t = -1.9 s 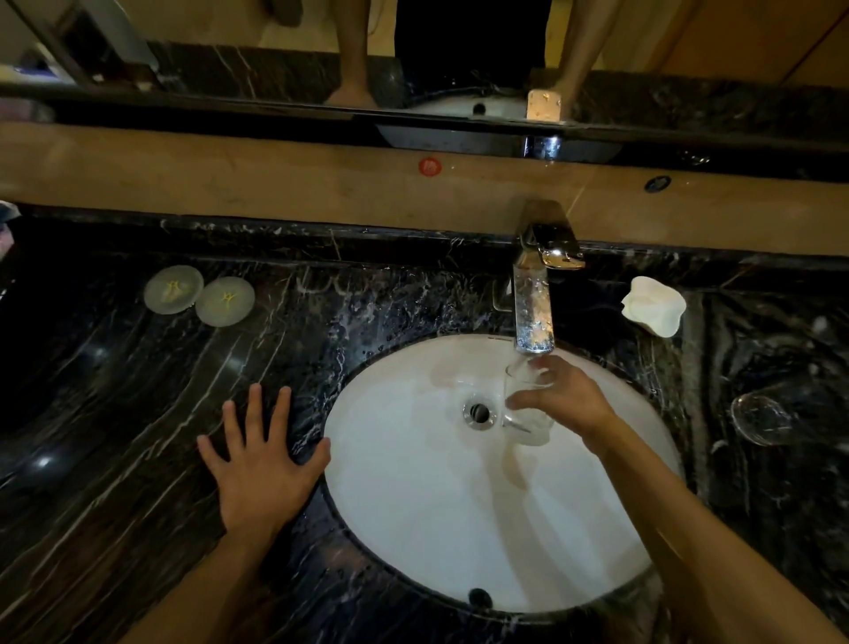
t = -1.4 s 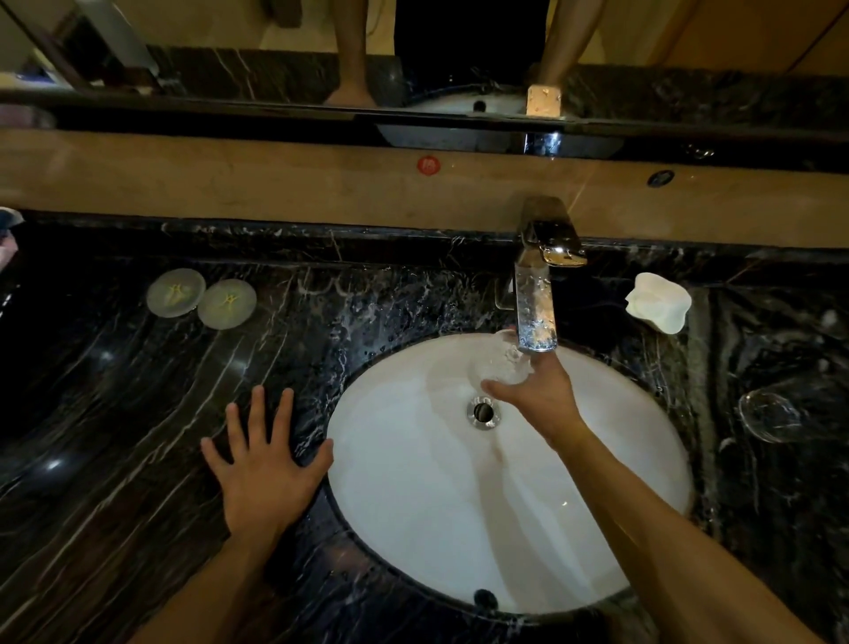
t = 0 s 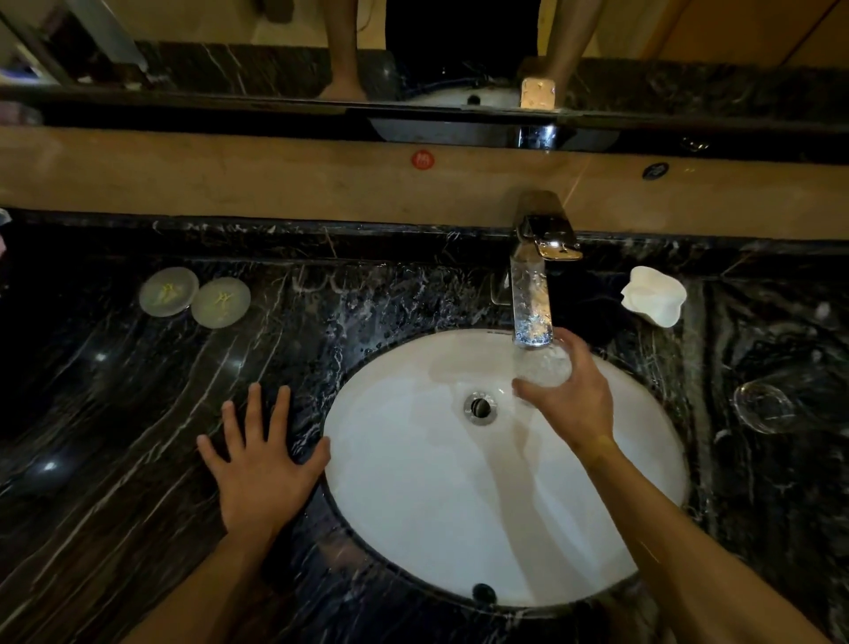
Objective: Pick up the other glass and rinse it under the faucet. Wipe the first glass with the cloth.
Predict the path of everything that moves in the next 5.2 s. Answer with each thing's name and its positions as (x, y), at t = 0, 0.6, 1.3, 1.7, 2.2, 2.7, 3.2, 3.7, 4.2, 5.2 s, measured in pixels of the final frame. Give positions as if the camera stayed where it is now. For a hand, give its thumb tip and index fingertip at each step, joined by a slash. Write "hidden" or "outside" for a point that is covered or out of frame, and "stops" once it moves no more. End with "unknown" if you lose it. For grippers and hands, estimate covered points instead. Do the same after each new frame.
clear drinking glass: (541, 368) (541, 449) (547, 467) (559, 479) (592, 485) (668, 502) (700, 433) (740, 475) outside outside
left hand: (325, 437)/(281, 390) (327, 436)/(282, 390) (329, 421)/(295, 393) (562, 265)/(576, 198) (550, 308)/(567, 241) (589, 464)/(582, 396) outside/(641, 563) outside/(692, 599) outside/(741, 593) outside/(756, 598)
right hand: (515, 380)/(551, 328) (533, 406)/(518, 431) (555, 423)/(540, 454) (541, 456)/(595, 407) (565, 485)/(607, 438) (636, 510)/(679, 455) (703, 465)/(662, 421) (756, 515)/(726, 451) outside outside

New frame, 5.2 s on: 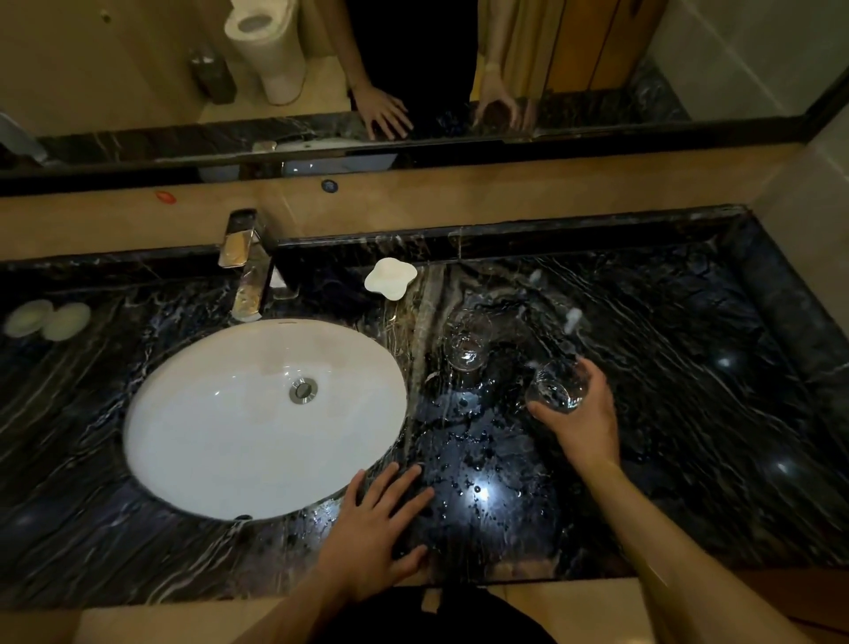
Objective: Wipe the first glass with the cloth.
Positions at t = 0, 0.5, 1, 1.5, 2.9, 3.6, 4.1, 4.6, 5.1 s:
clear drinking glass: (470, 341) (470, 341) (470, 341) (462, 345) (424, 384) (422, 384) (415, 394) (400, 351) (414, 366)
black cloth: (334, 287) (334, 287) (334, 287) (326, 276) (392, 366) (391, 364) (380, 381) (394, 368) (399, 370)
left hand: (427, 553)/(432, 493) (363, 375)/(363, 361) (329, 312)/(341, 274) (322, 279)/(325, 269) (402, 449)/(409, 395) (402, 422)/(415, 388) (402, 430)/(431, 407) (423, 377)/(430, 326) (394, 391)/(421, 366)
right hand: (526, 403)/(577, 359) (455, 382)/(496, 331) (439, 348)/(500, 312) (424, 348)/(467, 316) (389, 423)/(393, 349) (403, 426)/(384, 357) (394, 434)/(378, 370) (414, 316)/(407, 329) (403, 317)/(389, 362)

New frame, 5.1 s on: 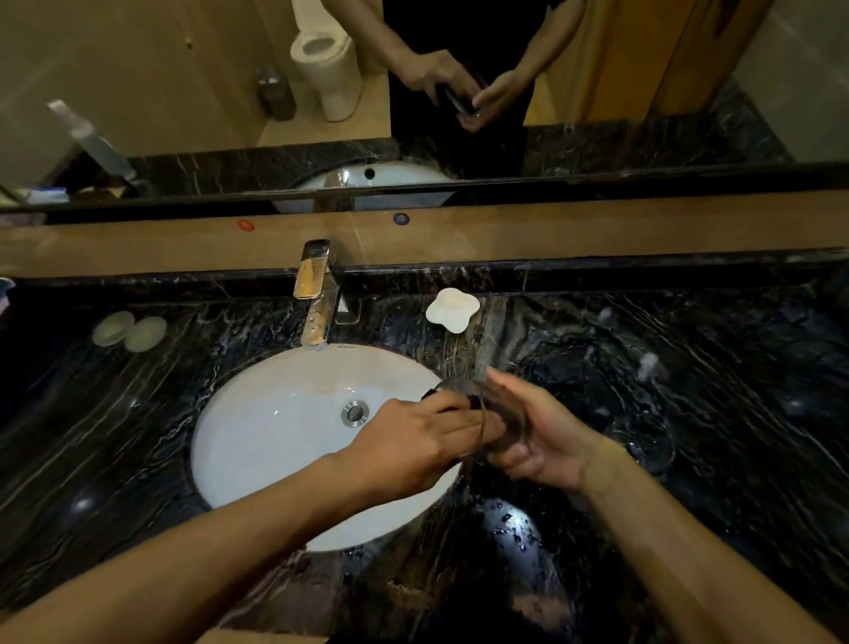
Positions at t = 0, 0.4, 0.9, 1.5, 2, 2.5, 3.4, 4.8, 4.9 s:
clear drinking glass: (488, 417) (486, 397) (506, 420) (509, 430) (484, 394) (503, 444) (510, 448) (506, 428) (509, 449)
black cloth: (475, 422) (494, 414) (493, 422) (498, 433) (487, 408) (495, 444) (502, 451) (501, 443) (499, 452)
left hand: (470, 445)/(501, 422) (518, 427)/(513, 373) (478, 453)/(513, 426) (482, 460)/(520, 437) (503, 424)/(506, 385) (473, 464)/(510, 447) (470, 467)/(512, 448) (481, 474)/(524, 439) (476, 476)/(522, 455)
right hand: (483, 369)/(465, 414) (514, 363)/(491, 371) (500, 367)/(483, 418) (498, 386)/(493, 427) (513, 366)/(492, 368) (490, 401)/(492, 443) (493, 401)/(495, 447) (502, 384)/(480, 420) (496, 398)/(490, 444)

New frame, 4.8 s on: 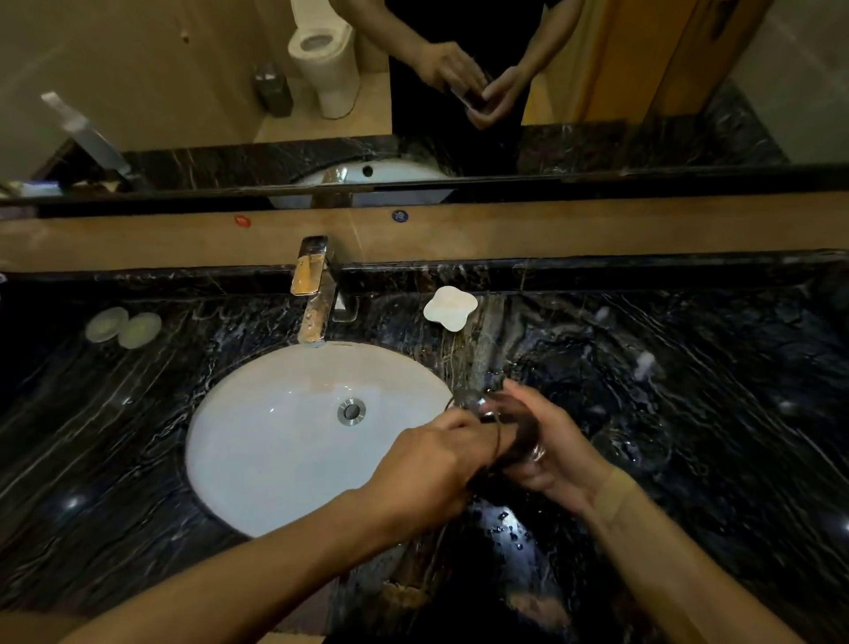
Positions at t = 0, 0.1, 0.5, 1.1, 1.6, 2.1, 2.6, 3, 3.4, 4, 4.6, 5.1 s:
clear drinking glass: (504, 426) (507, 448) (488, 417) (498, 451) (522, 490) (519, 410) (496, 413) (500, 413) (505, 417) (500, 419) (480, 425) (485, 420)
black cloth: (499, 441) (497, 450) (480, 432) (471, 472) (465, 468) (492, 397) (462, 398) (467, 383) (460, 391) (467, 400) (444, 393) (446, 394)
left hand: (479, 473)/(523, 438) (474, 474)/(520, 453) (491, 450)/(501, 404) (482, 483)/(507, 443) (458, 477)/(497, 446) (508, 424)/(489, 359) (444, 382)/(460, 362) (469, 398)/(459, 356) (457, 394)/(454, 359) (468, 423)/(460, 376) (437, 399)/(434, 365) (437, 406)/(431, 365)
right hand: (500, 382)/(478, 418) (494, 396)/(488, 442) (509, 390)/(484, 392) (499, 406)/(476, 413) (507, 511)/(475, 461) (497, 383)/(519, 366) (482, 386)/(488, 366) (490, 367)/(486, 371) (503, 370)/(501, 380) (495, 378)/(478, 391) (499, 375)/(482, 383) (509, 369)/(472, 382)

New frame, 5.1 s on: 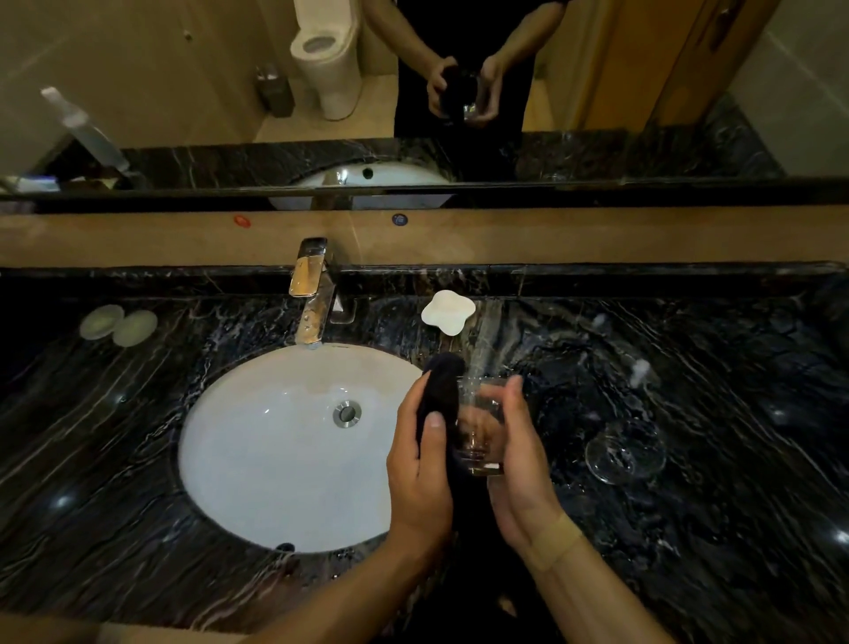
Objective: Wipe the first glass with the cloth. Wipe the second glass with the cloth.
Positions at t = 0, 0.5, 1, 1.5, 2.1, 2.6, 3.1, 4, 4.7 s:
clear drinking glass: (482, 425) (486, 418) (488, 424) (491, 423) (487, 421) (485, 423) (481, 412) (523, 330) (523, 330)
black cloth: (443, 398) (449, 396) (452, 390) (454, 394) (450, 392) (454, 497) (449, 497) (469, 474) (469, 474)
left hand: (434, 411)/(429, 370) (450, 420)/(443, 374) (446, 404)/(441, 362) (441, 395)/(447, 356) (434, 385)/(447, 362) (459, 426)/(496, 437) (454, 428)/(490, 434) (470, 486)/(471, 467) (473, 479)/(479, 460)
right hand: (506, 375)/(469, 387) (464, 393)/(468, 387) (479, 382)/(468, 386) (497, 392)/(475, 393) (453, 413)/(465, 381) (454, 468)/(476, 382) (449, 455)/(474, 371) (497, 346)/(535, 311) (604, 411)/(656, 358)

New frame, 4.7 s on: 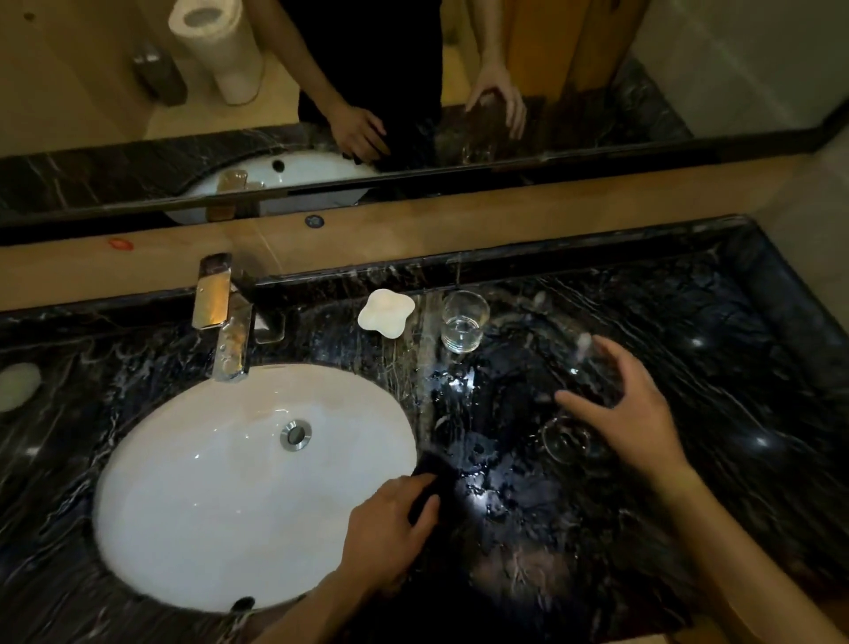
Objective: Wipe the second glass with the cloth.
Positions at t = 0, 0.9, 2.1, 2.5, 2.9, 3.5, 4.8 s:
clear drinking glass: (578, 432) (563, 447) (486, 453) (477, 465) (484, 445) (483, 463) (461, 444)
black cloth: (430, 489) (437, 474) (471, 450) (462, 494) (454, 458) (455, 466) (456, 456)
left hand: (434, 496)/(438, 469) (434, 475)/(436, 454) (462, 497)/(496, 445) (462, 532)/(494, 462) (459, 485)/(473, 432) (443, 501)/(480, 471) (460, 485)/(469, 437)
right hand: (554, 401)/(597, 337) (529, 475)/(564, 414) (472, 496)/(450, 407) (469, 519)/(439, 417) (470, 433)/(467, 407) (450, 406)/(450, 448) (469, 386)/(453, 388)

